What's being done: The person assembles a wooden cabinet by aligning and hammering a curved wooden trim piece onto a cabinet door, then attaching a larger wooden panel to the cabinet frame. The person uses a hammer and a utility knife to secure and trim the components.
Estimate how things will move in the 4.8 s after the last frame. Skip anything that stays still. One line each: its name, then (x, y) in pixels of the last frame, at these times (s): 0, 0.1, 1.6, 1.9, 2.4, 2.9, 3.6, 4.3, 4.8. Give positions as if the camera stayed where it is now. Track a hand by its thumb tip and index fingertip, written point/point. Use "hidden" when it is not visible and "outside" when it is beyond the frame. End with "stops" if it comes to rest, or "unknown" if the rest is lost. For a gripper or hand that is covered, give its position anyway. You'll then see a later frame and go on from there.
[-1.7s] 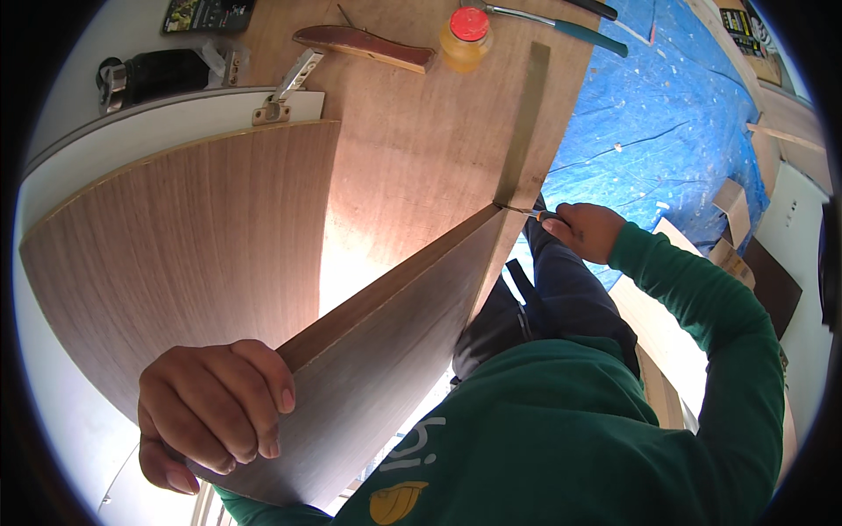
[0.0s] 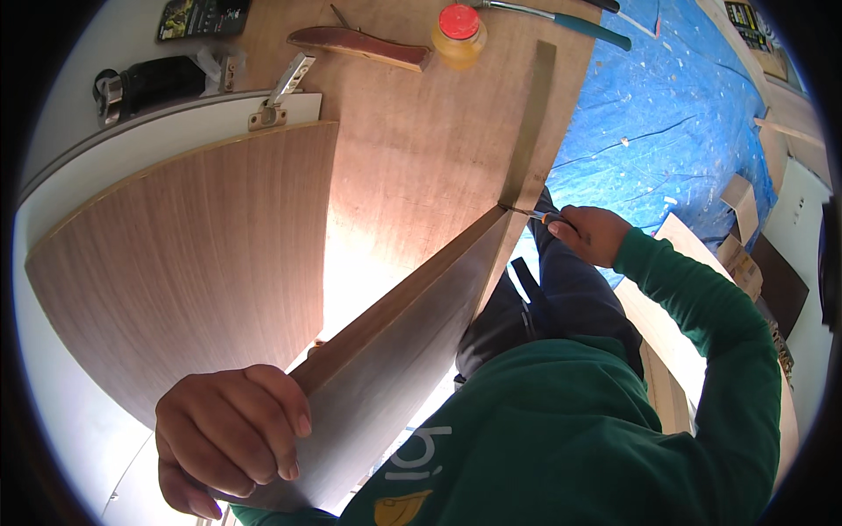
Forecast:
wood-grain panel with edge banding: (391, 358) (393, 351) (359, 361) (367, 366) (405, 427) (411, 503) (418, 478) (507, 452) (453, 404)
black and orange utility knife: (546, 217) (547, 214) (579, 229) (591, 221) (552, 111) (565, 113) (545, 109) (525, 105) (525, 105)
left hand: (222, 517)/(242, 490) (226, 520)/(243, 492) (185, 490)/(212, 470) (193, 507)/(219, 481) outside outside outside outside outside
right hand: (554, 228)/(569, 230) (554, 225)/(570, 228) (584, 240)/(595, 238) (592, 238)/(606, 221) (570, 141)/(580, 120) (543, 157)/(550, 128) (508, 236)/(510, 225) (497, 223)/(499, 210) (513, 206)/(504, 204)

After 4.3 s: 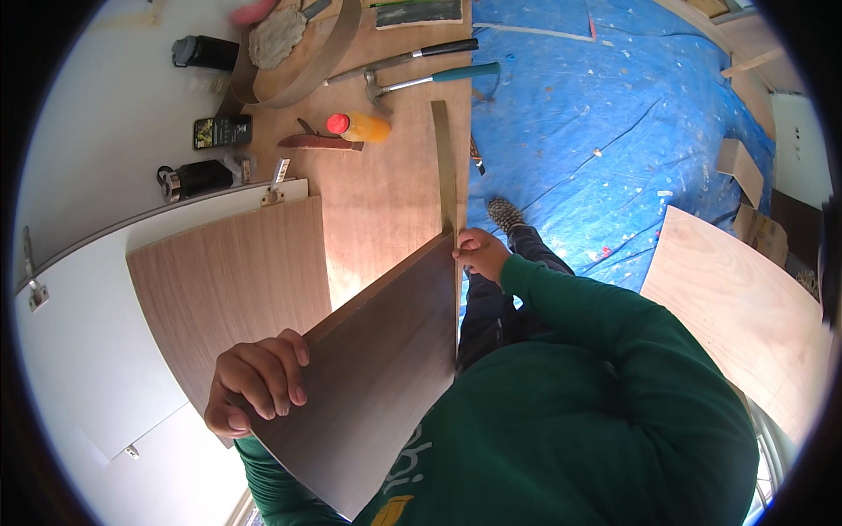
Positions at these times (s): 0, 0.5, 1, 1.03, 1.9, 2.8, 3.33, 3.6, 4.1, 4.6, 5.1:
wood-grain panel with edge banding: (375, 366) (385, 368) (386, 357) (387, 356) (387, 360) (383, 361) (400, 395) (403, 401) (404, 403) (345, 489) outside
left hand: (242, 426)/(265, 421) (244, 449)/(265, 442) (231, 422)/(258, 430) (230, 420)/(257, 430) (234, 429)/(259, 438) (239, 459)/(256, 457) outside outside outside unknown
right hand: (450, 252)/(457, 243) (457, 235)/(457, 236) (448, 231)/(450, 235) (448, 230)/(450, 235) (455, 238)/(457, 238) (459, 214)/(460, 235) (478, 237)/(477, 248) (477, 241)/(476, 254) (476, 246)/(461, 264) (429, 272)/(420, 239) (163, 315)/(165, 178)

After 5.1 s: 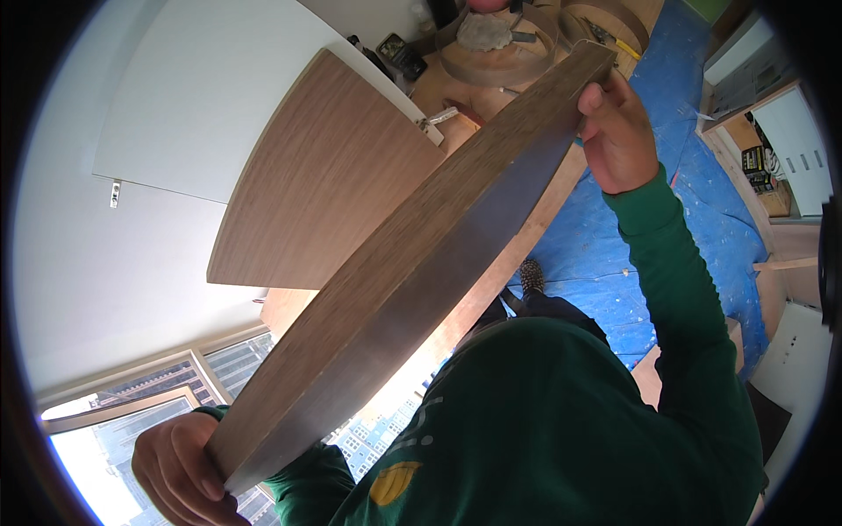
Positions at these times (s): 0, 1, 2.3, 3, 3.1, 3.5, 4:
wood-grain panel with edge banding: (408, 283) (354, 251) (438, 231) (342, 331) (348, 343) (358, 373) (412, 378)
left hand: outside/(211, 520) (271, 397)/(274, 389) (331, 225)/(343, 225) (195, 300)/(214, 309) (190, 297)/(213, 309) (171, 299)/(202, 316) (207, 270)/(248, 287)
right hand: (586, 91)/(560, 58) (480, 114)/(486, 86) (515, 235)/(522, 197) (552, 236)/(554, 233) (545, 236)/(548, 232) (530, 237)/(532, 234) (528, 241)/(530, 238)

